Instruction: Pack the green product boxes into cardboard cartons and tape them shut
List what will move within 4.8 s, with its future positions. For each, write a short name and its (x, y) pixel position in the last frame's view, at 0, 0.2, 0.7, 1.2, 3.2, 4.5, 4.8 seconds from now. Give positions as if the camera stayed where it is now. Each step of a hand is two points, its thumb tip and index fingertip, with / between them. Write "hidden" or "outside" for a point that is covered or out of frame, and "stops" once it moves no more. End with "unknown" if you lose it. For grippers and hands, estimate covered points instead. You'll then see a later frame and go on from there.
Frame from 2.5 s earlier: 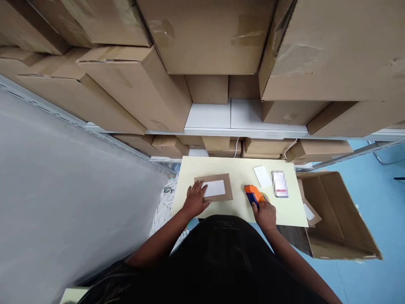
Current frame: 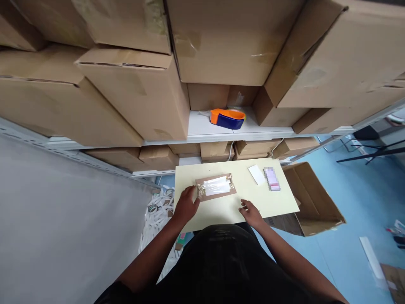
white adhesive label: (257, 175) (257, 175) (255, 170) (253, 172) (277, 206) (242, 196) (241, 198)
left hand: (200, 197)/(199, 187) (223, 195)/(225, 191) (263, 185)/(259, 182) (257, 181)/(255, 182) (257, 184)/(262, 180) (224, 204)/(226, 206) (224, 210)/(223, 210)
right hand: (241, 208)/(240, 201) (253, 213)/(251, 211) (270, 207)/(266, 208) (274, 204)/(271, 206) (283, 208)/(285, 214) (253, 191)/(253, 198) (252, 194)/(253, 201)

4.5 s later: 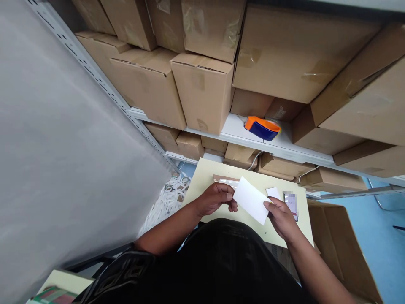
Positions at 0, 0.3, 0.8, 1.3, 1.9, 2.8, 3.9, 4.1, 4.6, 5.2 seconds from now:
white adhesive label: (252, 200) (250, 201) (257, 203) (261, 204) (253, 206) (242, 193) (249, 195) (250, 191) (249, 188) (234, 190)
translucent label backing paper: hidden hidden hidden hidden hidden hidden (234, 199) (214, 204) hidden hidden
left hand: (234, 197)/(234, 201) (232, 201)/(230, 203) (237, 202)/(233, 203) (244, 203)/(239, 204) (244, 204)/(240, 206) (245, 202)/(243, 205) (224, 207)/(221, 209) (198, 207)/(196, 209) (190, 199)/(190, 201) (228, 194)/(228, 193)
right hand: (264, 201)/(261, 209) (262, 203)/(261, 211) (270, 204)/(269, 214) (274, 205)/(273, 215) (259, 206)/(259, 215) (257, 208)/(258, 189) (265, 191)/(262, 196) (269, 190)/(266, 191) (260, 193)/(258, 196) (255, 197)/(255, 192)

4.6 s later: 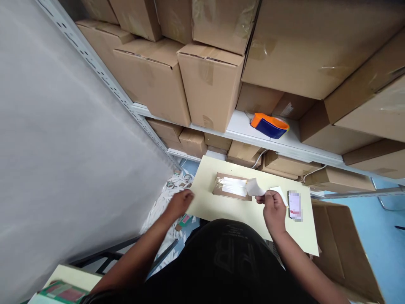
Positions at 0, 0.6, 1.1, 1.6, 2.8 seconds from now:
flat taped cardboard package: (233, 187) (233, 187) (233, 187) (234, 186) (298, 197)
white adhesive label: (255, 187) (244, 188) (242, 192) (235, 185) (306, 199)
left hand: (193, 197)/(194, 199) (234, 193)/(234, 192) (227, 188)/(229, 187) (221, 182)/(223, 175) (279, 187)/(274, 174)
right hand: (266, 193)/(263, 195) (260, 197)/(261, 192) (252, 194)/(253, 201) (245, 189)/(248, 186) (310, 211)/(309, 210)

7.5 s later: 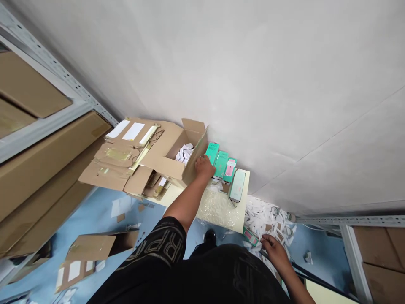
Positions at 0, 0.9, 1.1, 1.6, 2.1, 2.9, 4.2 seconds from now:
green product box: (211, 155) (296, 237) (309, 263) outside outside outside outside
left hand: (213, 168)/(204, 155) (267, 222)/(267, 222) (288, 236)/(283, 247) outside outside outside outside

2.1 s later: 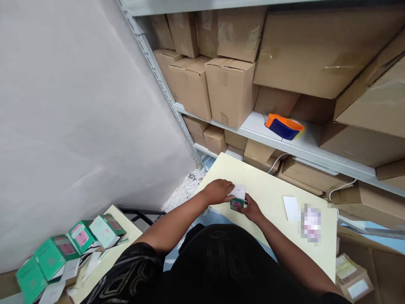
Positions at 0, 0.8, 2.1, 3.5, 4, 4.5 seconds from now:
green product box: (238, 197) (240, 194) (247, 195) (252, 177) stops
mint green bottle: hidden hidden (247, 196) (236, 190) (242, 190) (238, 183)
left hand: (234, 198)/(235, 189) (236, 192)/(241, 187) (244, 201)/(244, 191) (234, 178)/(240, 167) (240, 177)/(243, 169) (240, 176)/(244, 166)
right hand: (236, 207)/(239, 195) (239, 205)/(246, 192) (241, 203)/(246, 193) (246, 199)/(238, 195) (235, 197)/(241, 188) (235, 199)/(242, 183)

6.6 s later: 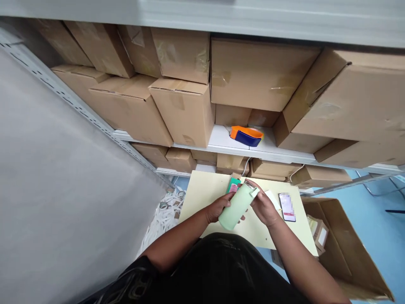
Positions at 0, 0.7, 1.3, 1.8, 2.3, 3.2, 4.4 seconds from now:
green product box: (233, 188) (233, 192) (235, 195) (238, 201) (240, 201) (243, 205) (241, 204)
mint green bottle: (239, 205) (264, 207) (271, 200) (248, 188) (247, 199) hidden hidden
left hand: (232, 205)/(241, 195) (234, 173)/(231, 178) (234, 178)/(232, 182) (233, 199)/(231, 202) (235, 203)/(233, 207) (234, 207)/(237, 204) (237, 215)/(238, 212)
right hand: (259, 190)/(247, 182) (278, 205)/(276, 194) (289, 199)/(287, 191) (256, 190)/(260, 178) (248, 204)/(250, 188) (244, 214)/(243, 203) (244, 214)/(243, 208)

